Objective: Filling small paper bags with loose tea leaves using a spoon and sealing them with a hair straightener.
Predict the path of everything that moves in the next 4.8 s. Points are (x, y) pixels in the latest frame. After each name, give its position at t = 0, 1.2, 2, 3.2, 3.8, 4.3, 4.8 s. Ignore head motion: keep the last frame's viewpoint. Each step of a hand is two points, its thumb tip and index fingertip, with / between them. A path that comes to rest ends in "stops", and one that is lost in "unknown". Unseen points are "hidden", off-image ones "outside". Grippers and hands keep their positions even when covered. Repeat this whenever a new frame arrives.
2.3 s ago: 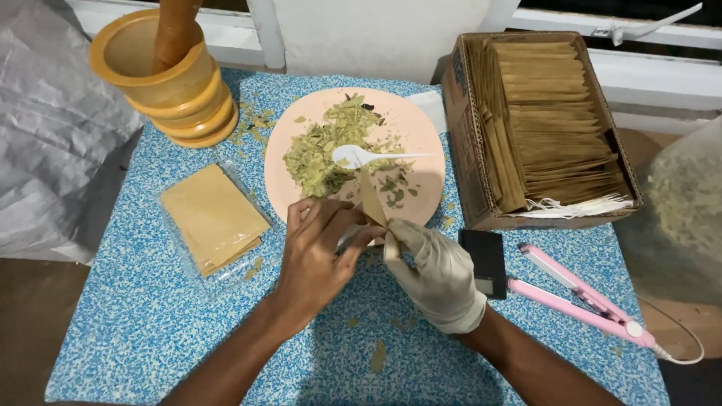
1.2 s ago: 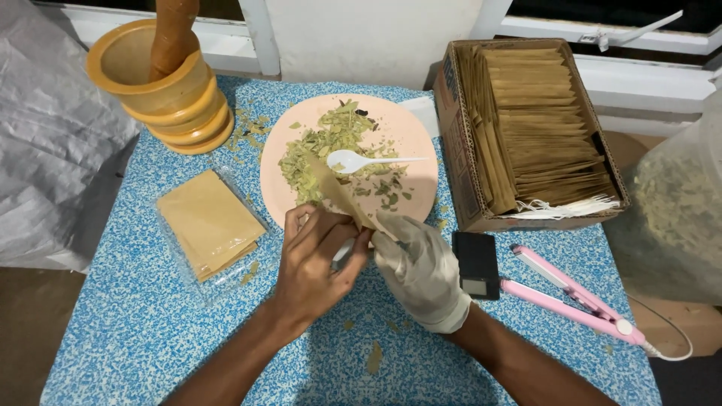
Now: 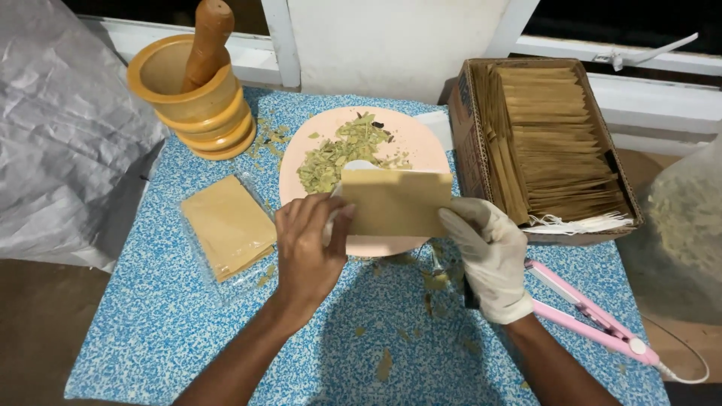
brown paper pouch: (396, 203) (399, 212) (398, 219) (405, 222) (395, 222) (388, 211) (385, 212)
white tea bag: (333, 214) (328, 209) (329, 207) (343, 211) (335, 207) (330, 201) (328, 199)
left hand: (346, 209)/(349, 206) (344, 206)/(350, 203) (339, 204)/(348, 205) (352, 214)/(355, 216) (339, 208)/(349, 212) (332, 203)/(344, 203) (330, 202)/(341, 201)
right hand: (435, 213)/(441, 207) (440, 226)/(447, 219) (432, 236)/(430, 226) (438, 238)/(439, 217) (420, 226)/(423, 216) (421, 231)/(431, 209) (424, 232)/(428, 211)

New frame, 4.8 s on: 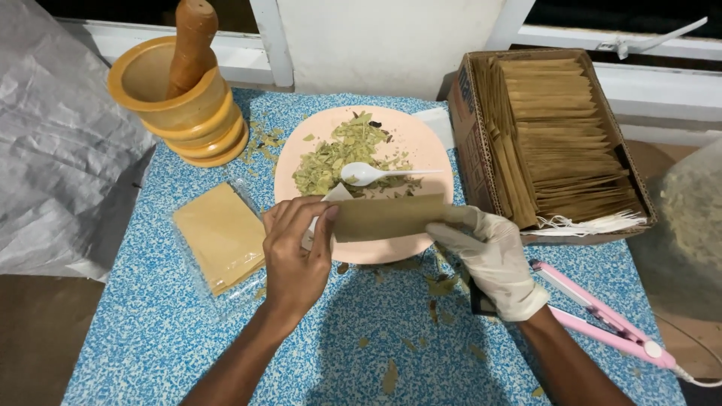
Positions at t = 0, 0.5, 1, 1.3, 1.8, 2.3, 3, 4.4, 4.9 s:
brown paper pouch: (386, 218) (396, 223) (384, 234) (370, 240) (348, 253) (347, 256) (361, 267) (343, 256) (352, 260)
white tea bag: (325, 208) (331, 214) (322, 181) (358, 190) (382, 204) (386, 212) (410, 231) (388, 213) (399, 221)
left hand: (327, 211)/(339, 209) (337, 214)/(346, 216) (355, 219)/(333, 190) (399, 269)/(364, 202) (405, 290)/(384, 213) (395, 285)/(388, 222) (409, 307)/(407, 239) (385, 275)/(389, 222) (389, 283)/(402, 230)
right hand: (427, 237)/(431, 215) (456, 226)/(440, 222) (438, 253)/(427, 218) (421, 270)/(405, 223) (405, 292)/(371, 235) (419, 268)/(393, 247) (417, 247)/(418, 207) (403, 264)/(390, 247) (389, 285)/(370, 257)

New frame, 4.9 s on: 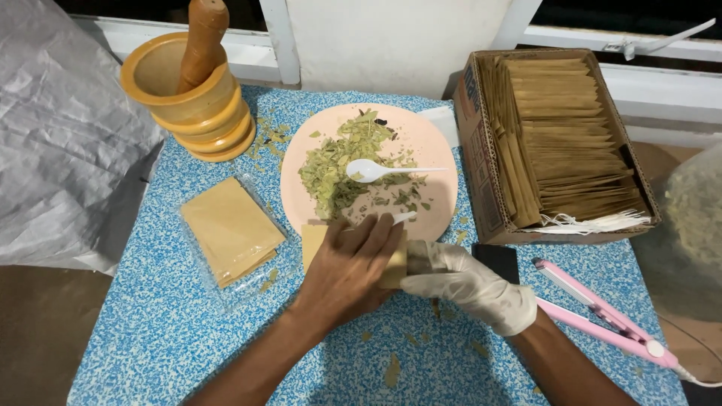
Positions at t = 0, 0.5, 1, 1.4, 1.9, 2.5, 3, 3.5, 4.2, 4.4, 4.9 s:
white tea bag: (403, 218) (403, 220) (398, 214) (394, 212) (397, 215) (444, 208) (442, 221) (425, 237) (425, 236) (422, 237) (416, 241)
left hand: (392, 280)/(406, 226) (398, 280)/(406, 228) (393, 278)/(397, 224) (396, 275)/(393, 222) (401, 280)/(399, 225) (413, 289)/(391, 216) (406, 274)/(376, 209) (407, 274)/(372, 207) (411, 283)/(381, 209) (404, 271)/(385, 209) (402, 278)/(390, 212)
right hand: (392, 279)/(374, 252) (394, 279)/(374, 249) (401, 279)/(381, 245) (405, 274)/(384, 238) (417, 244)/(428, 211) (443, 225)/(450, 196) (430, 243)/(445, 196) (408, 253)/(409, 213) (410, 252)/(416, 216) (393, 253)/(400, 210) (405, 239)/(414, 205)

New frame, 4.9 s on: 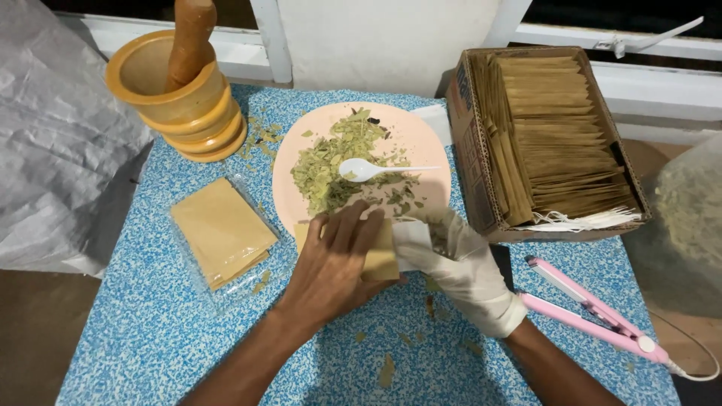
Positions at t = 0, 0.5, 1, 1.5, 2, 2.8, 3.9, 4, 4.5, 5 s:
brown paper pouch: (351, 248) (358, 256) (366, 267) (370, 274) (370, 271) (377, 280) (367, 270) (362, 266) stops
white tea bag: (411, 240) (415, 258) (422, 270) (419, 282) (409, 275) hidden hidden hidden (388, 268) hidden
left hand: (397, 277)/(384, 211) (400, 301)/(395, 221) (407, 326)/(400, 232) (409, 334)/(405, 240) (404, 325)/(406, 235) (388, 317)/(404, 251) (393, 300)/(402, 238) (385, 296)/(389, 229) (385, 294)/(384, 223) (383, 288)/(386, 224)
right hand: (399, 239)/(407, 204) (416, 266)/(408, 258) (434, 279)/(423, 263) (415, 293)/(412, 264) (422, 292)/(416, 257) (406, 257)/(388, 239) (405, 287)/(408, 291) (412, 293)/(400, 296) (405, 266)/(409, 279) (415, 284)/(405, 277)

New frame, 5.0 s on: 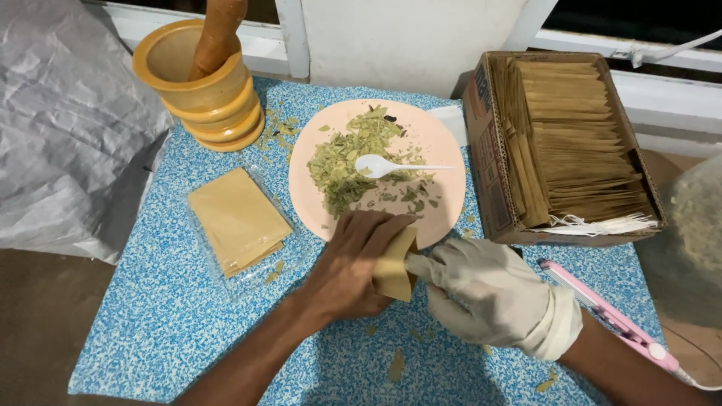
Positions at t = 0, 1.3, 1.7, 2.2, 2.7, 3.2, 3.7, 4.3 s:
brown paper pouch: (380, 259) (382, 263) (367, 238) (365, 230) (401, 251) (400, 253) (400, 259) (402, 252)
left hand: (397, 285)/(405, 221) (406, 291)/(413, 231) (402, 264)/(382, 202) (410, 274)/(378, 179) (398, 240)/(350, 160) (400, 237)/(381, 191) (396, 227)/(392, 225) (389, 222)/(388, 226)
right hand: (434, 281)/(423, 274) (424, 295)/(429, 302) (435, 234)/(408, 215) (389, 247)/(385, 238) (417, 230)/(405, 217) (403, 240)/(409, 237) (416, 237)/(410, 237) (429, 231)/(424, 239)

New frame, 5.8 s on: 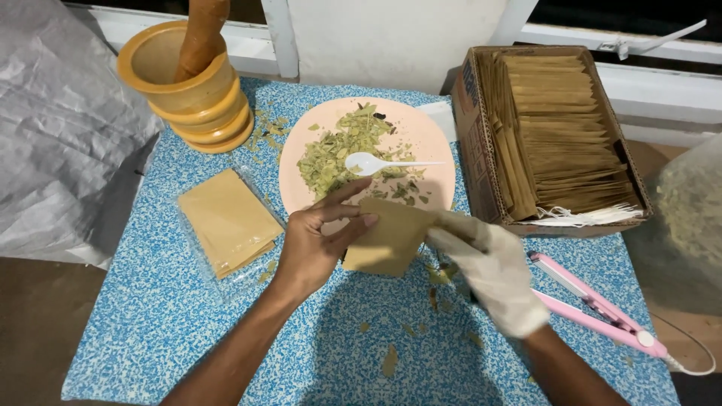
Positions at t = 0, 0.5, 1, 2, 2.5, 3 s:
brown paper pouch: (387, 238) (386, 236) (387, 235) (383, 239) (389, 249) (391, 255)
pink hair straightener: (594, 309) (594, 309) (595, 311) (451, 223) (442, 229) (434, 238)
left hand: (373, 218)/(377, 212) (371, 217)/(377, 209) (371, 217)/(377, 209) (373, 220)/(377, 214) (382, 233)/(385, 219) (384, 237)/(390, 220)
right hand: (459, 237)/(445, 219) (551, 331)/(574, 253) (603, 316)/(584, 261) (425, 242)/(419, 183) (447, 199)/(391, 211) (406, 259)/(418, 227)

